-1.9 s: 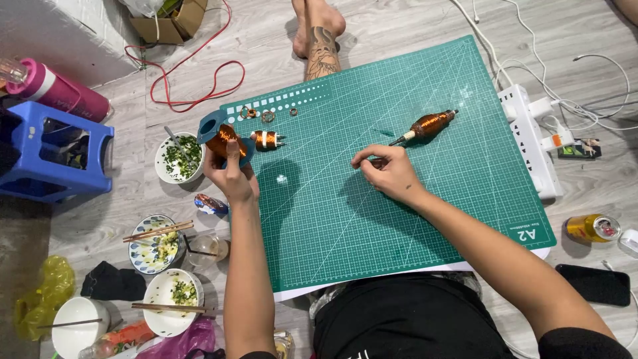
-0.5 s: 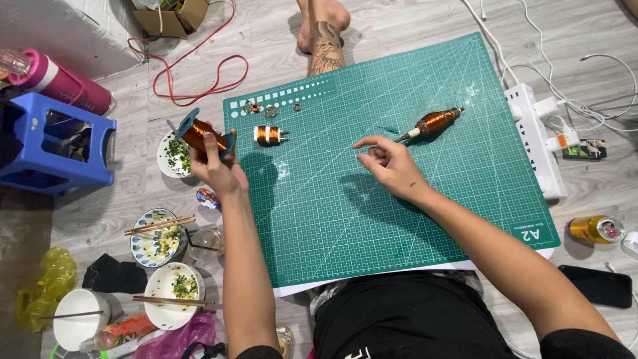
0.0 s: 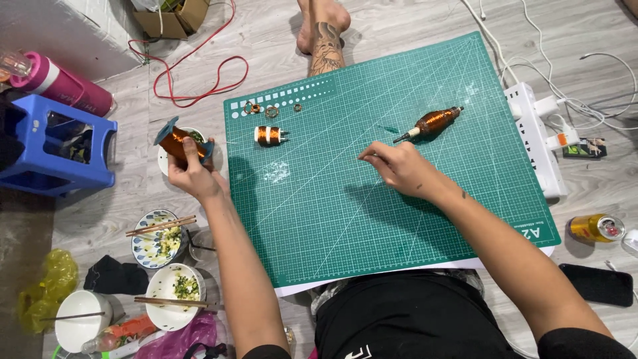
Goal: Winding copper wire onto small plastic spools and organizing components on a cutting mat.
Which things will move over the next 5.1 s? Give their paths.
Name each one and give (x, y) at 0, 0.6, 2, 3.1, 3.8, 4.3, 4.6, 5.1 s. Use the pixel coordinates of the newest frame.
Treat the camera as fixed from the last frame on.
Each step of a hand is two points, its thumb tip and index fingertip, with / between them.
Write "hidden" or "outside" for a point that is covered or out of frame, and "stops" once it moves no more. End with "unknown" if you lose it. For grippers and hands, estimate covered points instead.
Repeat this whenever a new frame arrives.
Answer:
blue plastic spool of copper wire: (184, 146) (198, 141) (248, 141) (338, 157) (365, 180) (334, 154) (359, 179) (330, 158)
screwdriver wound with copper wire: (435, 122) hidden (437, 78) (454, 76) stops
left hand: (182, 139)/(176, 138) (205, 136)/(195, 129) (258, 149)/(251, 133) (347, 171)/(330, 145) (356, 175)/(360, 158) (320, 149)/(318, 148) (355, 171)/(349, 167) (319, 151)/(315, 149)
right hand: (368, 156)/(365, 159) (408, 136)/(393, 134) (410, 80)/(399, 47) (369, 167)/(361, 166) (380, 150)/(370, 151) (358, 186)/(357, 187) (376, 155)/(369, 158) (355, 186)/(357, 190)

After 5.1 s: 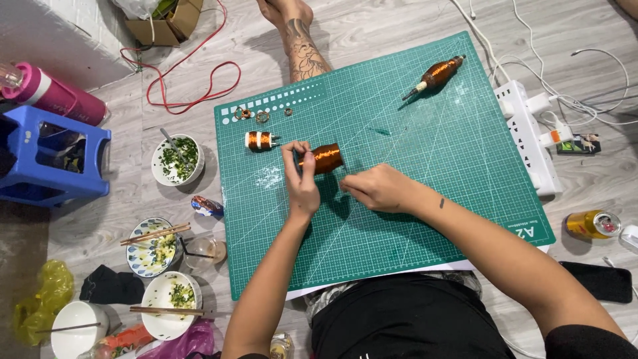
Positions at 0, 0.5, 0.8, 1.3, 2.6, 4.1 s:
blue plastic spool of copper wire: (322, 160) (346, 183) (338, 183) (326, 156) (327, 157) (334, 171)
left hand: (311, 153)/(307, 151) (345, 174)/(339, 170) (328, 173)/(329, 165) (313, 151)/(307, 153) (324, 153)/(311, 155) (327, 165)/(315, 158)
right hand: (349, 186)/(351, 190) (360, 167)/(353, 172) (358, 161)/(352, 167) (350, 179)/(349, 180) (345, 187)/(343, 189) (387, 122)/(384, 116)

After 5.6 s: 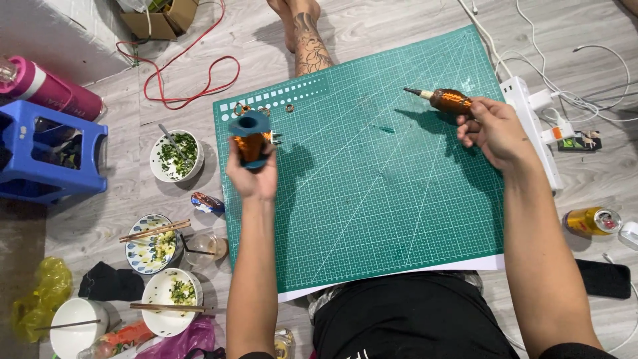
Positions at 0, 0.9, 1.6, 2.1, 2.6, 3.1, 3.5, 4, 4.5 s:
blue plastic spool of copper wire: (251, 141) (225, 170) (305, 152) (309, 141) (357, 193) (336, 166) (338, 175) (340, 142) (342, 151)
screwdriver wound with copper wire: (450, 102) (440, 89) stops
left hand: (232, 139)/(242, 126) (196, 165)/(196, 157) (288, 140)/(282, 142) (295, 129)/(289, 139) (345, 186)/(338, 185) (328, 159)/(321, 161) (319, 161)/(318, 158) (349, 152)/(325, 146) (352, 161)/(340, 140)
right hand: (474, 104)/(462, 101) (451, 102)/(456, 72) (350, 161)/(332, 127) (354, 185)/(345, 184) (368, 140)/(359, 142) (361, 175)/(358, 178) (369, 156)/(365, 164) (366, 144)/(359, 154) (365, 147)/(358, 153)

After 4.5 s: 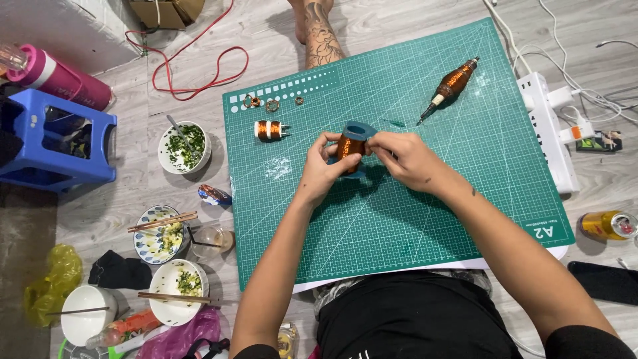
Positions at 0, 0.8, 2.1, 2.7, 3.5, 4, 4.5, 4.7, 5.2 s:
blue plastic spool of copper wire: (351, 148) (336, 161) (320, 154) (316, 154) (334, 162) (339, 166) (342, 169) (342, 168) (333, 159)
left hand: (361, 158)/(349, 137) (363, 165)/(351, 152) (331, 146)/(325, 139) (326, 144)/(320, 139) (349, 159)/(339, 151) (357, 168)/(350, 158) (360, 172)/(355, 163) (357, 169)/(354, 160) (343, 152)/(343, 145)
right hand: (376, 145)/(368, 151) (385, 143)/(361, 145) (395, 117)/(376, 115) (379, 143)/(371, 137) (374, 159)/(375, 148) (374, 153)/(373, 148) (380, 150)/(378, 146) (377, 144)/(371, 144) (387, 162)/(380, 133)

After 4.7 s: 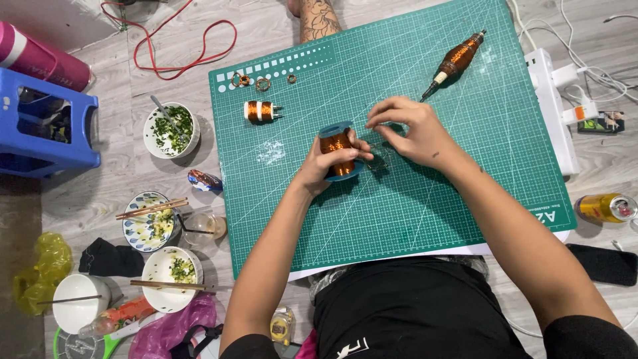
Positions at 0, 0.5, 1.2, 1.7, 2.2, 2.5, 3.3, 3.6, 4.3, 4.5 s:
blue plastic spool of copper wire: (339, 153) (330, 143) (322, 134) (321, 134) (321, 134) (321, 134) (323, 136) (322, 137) (318, 136) (317, 134)
left hand: (356, 153)/(352, 144) (340, 135)/(340, 128) (333, 127)/(330, 118) (332, 127)/(329, 118) (332, 127)/(330, 116) (333, 128)/(329, 117) (336, 131)/(334, 121) (337, 129)/(332, 121) (332, 127)/(329, 118) (330, 125)/(325, 117)
right hand: (377, 127)/(370, 126) (387, 146)/(380, 115) (483, 141)/(473, 136) (515, 145)/(528, 125) (538, 125)/(548, 162) (532, 133)/(531, 161) (442, 149)/(439, 137) (406, 157)/(403, 151) (401, 162)/(393, 163) (402, 161)/(395, 166)

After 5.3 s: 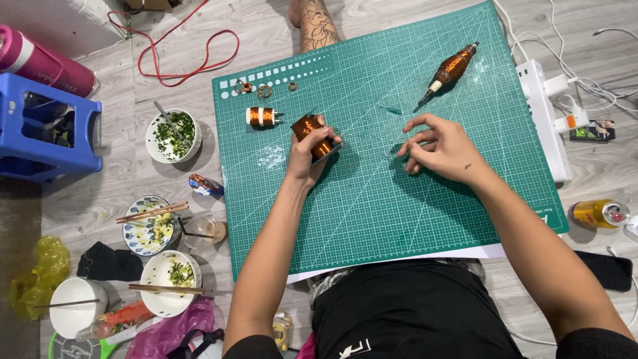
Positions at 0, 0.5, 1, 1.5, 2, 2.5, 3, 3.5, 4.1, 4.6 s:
right hand: (414, 148)/(406, 131) (407, 143)/(403, 136) (431, 151)/(417, 139) (463, 152)/(459, 144) (513, 113)/(507, 105) (498, 125)/(502, 89) (496, 155)/(475, 92) (534, 98)/(510, 145) (489, 129)/(506, 67) (534, 97)/(504, 126)

